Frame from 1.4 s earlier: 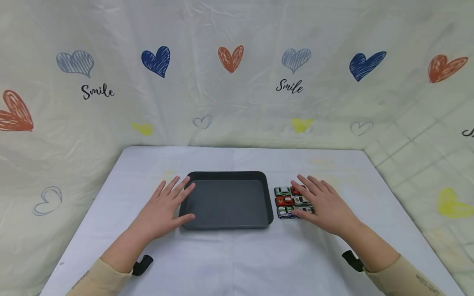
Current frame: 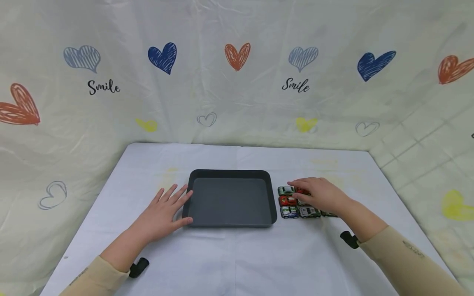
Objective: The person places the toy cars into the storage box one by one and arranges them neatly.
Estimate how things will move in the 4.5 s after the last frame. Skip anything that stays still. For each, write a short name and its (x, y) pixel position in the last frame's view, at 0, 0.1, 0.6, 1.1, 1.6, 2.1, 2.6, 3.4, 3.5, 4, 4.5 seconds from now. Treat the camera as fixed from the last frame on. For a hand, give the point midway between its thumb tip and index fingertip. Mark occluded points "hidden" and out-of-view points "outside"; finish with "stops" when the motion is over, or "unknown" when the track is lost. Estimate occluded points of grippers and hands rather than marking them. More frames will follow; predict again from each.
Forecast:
pale mint-green toy car: (286, 190) (286, 190) (286, 190) (285, 190) (286, 188) (286, 183) (281, 181) (242, 180) (237, 181) (222, 189) (212, 200)
right hand: (298, 191) (297, 190) (293, 189) (291, 190) (290, 188) (291, 183) (286, 181) (247, 181) (242, 181) (226, 189) (215, 200)

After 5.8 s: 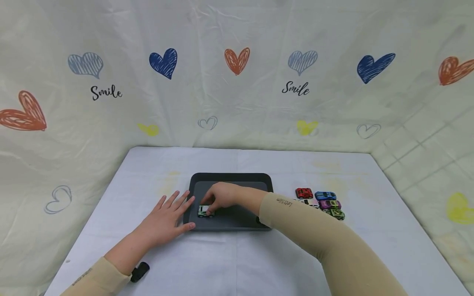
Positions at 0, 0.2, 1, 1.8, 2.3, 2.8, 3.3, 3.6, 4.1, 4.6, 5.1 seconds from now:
orange-red toy car with white roof: (288, 204) (288, 204) (288, 204) (288, 204) (288, 204) (289, 204) (288, 203) (288, 202) (287, 202) (288, 198) (287, 190)
right hand: (209, 210) (208, 209) (223, 195) (286, 192) (299, 196) (297, 202) (295, 204) (295, 203) (293, 202) (292, 198) (293, 190)

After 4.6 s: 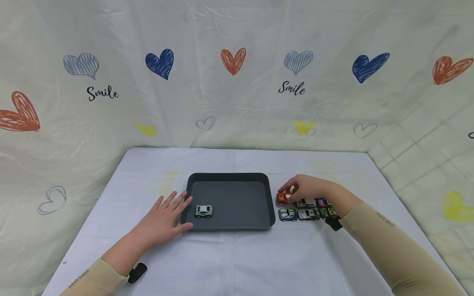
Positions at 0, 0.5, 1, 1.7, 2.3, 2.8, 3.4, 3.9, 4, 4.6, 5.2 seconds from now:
orange-red toy car with white roof: (285, 197) (284, 189) (263, 188) (228, 198) (229, 210) stops
right hand: (289, 198) (289, 189) (267, 188) (232, 199) (231, 209) (232, 210) (232, 208) (234, 206) (235, 204) (255, 195) (292, 205)

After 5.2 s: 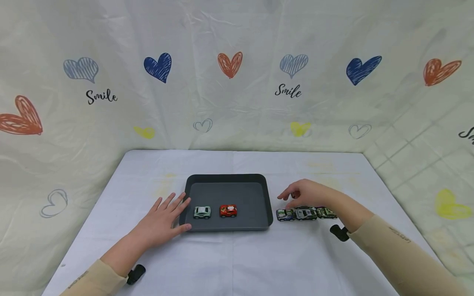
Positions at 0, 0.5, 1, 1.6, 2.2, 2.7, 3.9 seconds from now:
white, green and blue toy car: (285, 215) (285, 215) (284, 213) (283, 209) (280, 197) (259, 194) (255, 208)
right hand: (289, 205) (291, 213) (289, 216) (288, 209) (284, 198) (263, 196) (259, 210)

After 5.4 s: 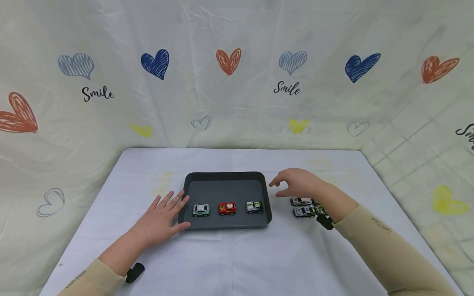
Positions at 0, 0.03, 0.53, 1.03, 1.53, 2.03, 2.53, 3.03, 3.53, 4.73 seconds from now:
red toy car with black markings: (297, 190) (297, 190) (297, 190) (297, 190) (295, 189) (294, 188) (292, 184) (285, 179) (259, 176) (205, 190)
right hand: (280, 193) (282, 193) (303, 189) (303, 189) (301, 190) (299, 189) (296, 186) (290, 180) (263, 176) (207, 191)

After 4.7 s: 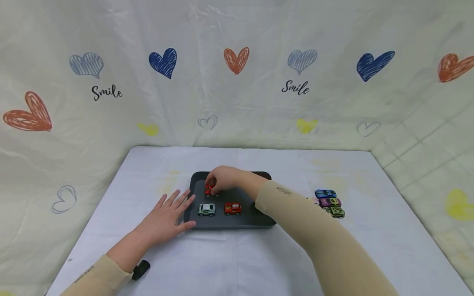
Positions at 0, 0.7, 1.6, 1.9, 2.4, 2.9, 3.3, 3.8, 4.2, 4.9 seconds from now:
white toy car with dark windows: (307, 202) (307, 202) (307, 202) (307, 202) (307, 202) (307, 202) (307, 202) (306, 200) (304, 200) (294, 187)
right hand: (213, 190) (209, 195) (210, 189) (221, 182) (256, 181) (295, 194) (310, 200) (311, 203) (309, 201) (298, 188)

